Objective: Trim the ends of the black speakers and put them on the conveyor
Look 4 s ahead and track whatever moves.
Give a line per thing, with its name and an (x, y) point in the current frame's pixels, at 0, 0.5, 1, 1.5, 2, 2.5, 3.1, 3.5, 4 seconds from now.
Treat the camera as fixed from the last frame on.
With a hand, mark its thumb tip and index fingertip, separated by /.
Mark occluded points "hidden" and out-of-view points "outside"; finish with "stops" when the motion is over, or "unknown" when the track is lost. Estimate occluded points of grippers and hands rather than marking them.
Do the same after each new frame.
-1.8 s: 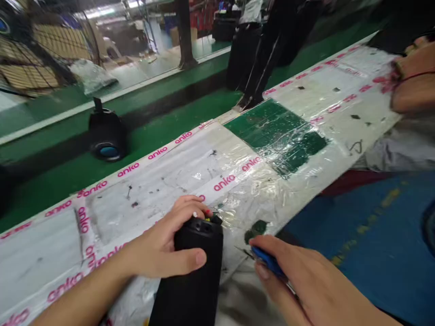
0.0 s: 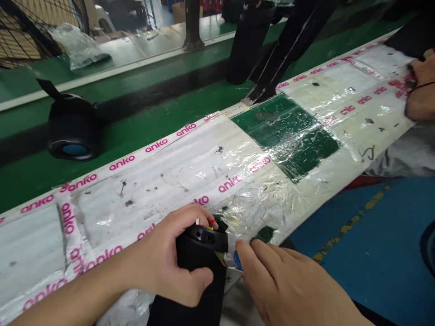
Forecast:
black cylindrical speaker with strap: (192, 281) (198, 299) (198, 288) (196, 280) (195, 279) (202, 297) (200, 294) (201, 289) (203, 293)
blue utility knife: (239, 260) (248, 266) (289, 278) (237, 259) (233, 257) (262, 252) (238, 250) (235, 249) (269, 236)
left hand: (202, 273)/(206, 241) (214, 283)/(220, 249) (203, 275)/(200, 239) (206, 283)/(202, 240) (211, 295)/(201, 242) (221, 276)/(203, 248) (221, 272)/(203, 247) (221, 270)/(206, 247) (223, 265)/(203, 252)
right hand: (263, 266)/(232, 246) (287, 289)/(245, 265) (307, 274)/(285, 272) (253, 256)/(233, 250) (269, 276)/(231, 247) (291, 258)/(264, 257) (250, 248)/(237, 250) (265, 254)/(237, 250) (283, 241)/(286, 258)

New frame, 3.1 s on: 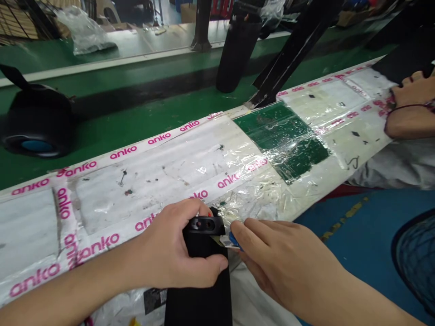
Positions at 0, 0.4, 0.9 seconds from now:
blue utility knife: (235, 240) (232, 239) (265, 227)
right hand: (247, 238)/(234, 239) (259, 245)/(235, 239) (278, 232)/(280, 246)

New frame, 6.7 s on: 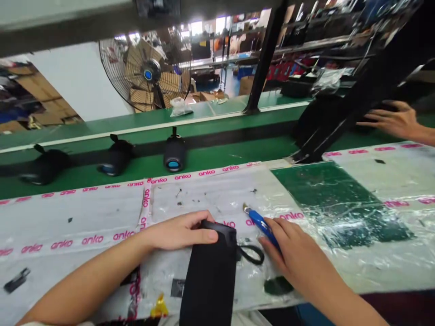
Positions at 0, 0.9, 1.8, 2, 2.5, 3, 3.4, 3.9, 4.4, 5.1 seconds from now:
black cylindrical speaker with strap: (211, 274) (238, 284) (199, 301) (198, 295) (205, 281) (206, 285) (212, 289) (215, 288) (217, 289) (217, 298)
blue utility knife: (262, 226) (267, 262) (249, 255) (247, 257) (248, 261) (250, 266) (285, 261) (250, 258) (251, 259) (264, 253)
left hand: (222, 235)/(212, 233) (236, 271)/(232, 222) (220, 268)/(219, 230) (220, 269)/(219, 230) (223, 267)/(220, 230) (225, 265)/(220, 232) (227, 262)/(220, 234) (232, 263)/(220, 234) (230, 260)/(221, 235) (236, 264)/(227, 241)
right hand: (264, 232)/(261, 219) (248, 266)/(258, 248) (257, 262)/(240, 238) (263, 266)/(241, 240) unknown

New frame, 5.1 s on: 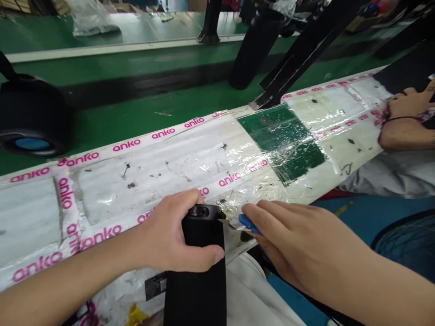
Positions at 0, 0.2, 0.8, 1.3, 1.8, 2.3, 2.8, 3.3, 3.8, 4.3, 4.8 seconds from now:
black cylindrical speaker with strap: (198, 269) (198, 264) (197, 258) (210, 267) (225, 260) (205, 265) (205, 261) (206, 265) (216, 275) (231, 276) (198, 269)
blue utility knife: (249, 224) (237, 224) (230, 226) (285, 222) (265, 239) (246, 241) (235, 230) (239, 220) (267, 249) (272, 243) (253, 246)
left hand: (222, 250)/(205, 222) (220, 249)/(204, 221) (221, 249)/(202, 222) (219, 258)/(204, 208) (219, 263)/(209, 218) (219, 266)/(210, 218) (222, 263)/(212, 220) (223, 259)/(221, 217) (236, 256)/(205, 219) (226, 281)/(218, 214) (225, 261)/(210, 210)
right hand: (263, 223)/(242, 216) (256, 226)/(231, 214) (250, 232)/(228, 225) (248, 238)/(246, 215) (254, 243)/(246, 221) (248, 247)/(233, 227) (247, 237)/(229, 218) (244, 221)/(239, 228) (240, 271)/(242, 231) (259, 267)/(251, 230) (239, 247)/(231, 233)

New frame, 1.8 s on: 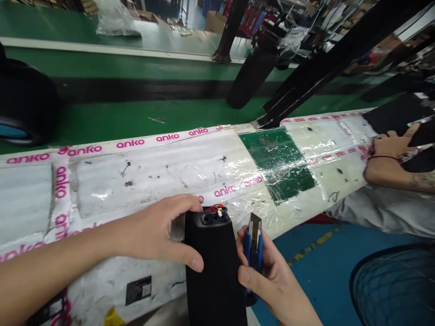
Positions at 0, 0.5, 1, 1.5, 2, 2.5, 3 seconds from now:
black cylindrical speaker with strap: (213, 270) (194, 272) (193, 268) (195, 272) (203, 283) (218, 286) (186, 276)
blue utility knife: (254, 254) (236, 252) (226, 240) (231, 232) (255, 263) (261, 258) (241, 259)
left hand: (207, 272)/(202, 226) (208, 274)/(203, 226) (211, 272)/(205, 227) (213, 268)/(215, 226) (225, 266)/(199, 225) (213, 290)/(212, 223) (214, 271)/(204, 218)
right hand: (243, 255)/(237, 233) (237, 259)/(224, 237) (237, 249)/(222, 228) (235, 233)/(230, 239) (227, 282)/(233, 242) (246, 280)/(241, 243) (228, 258)/(222, 243)

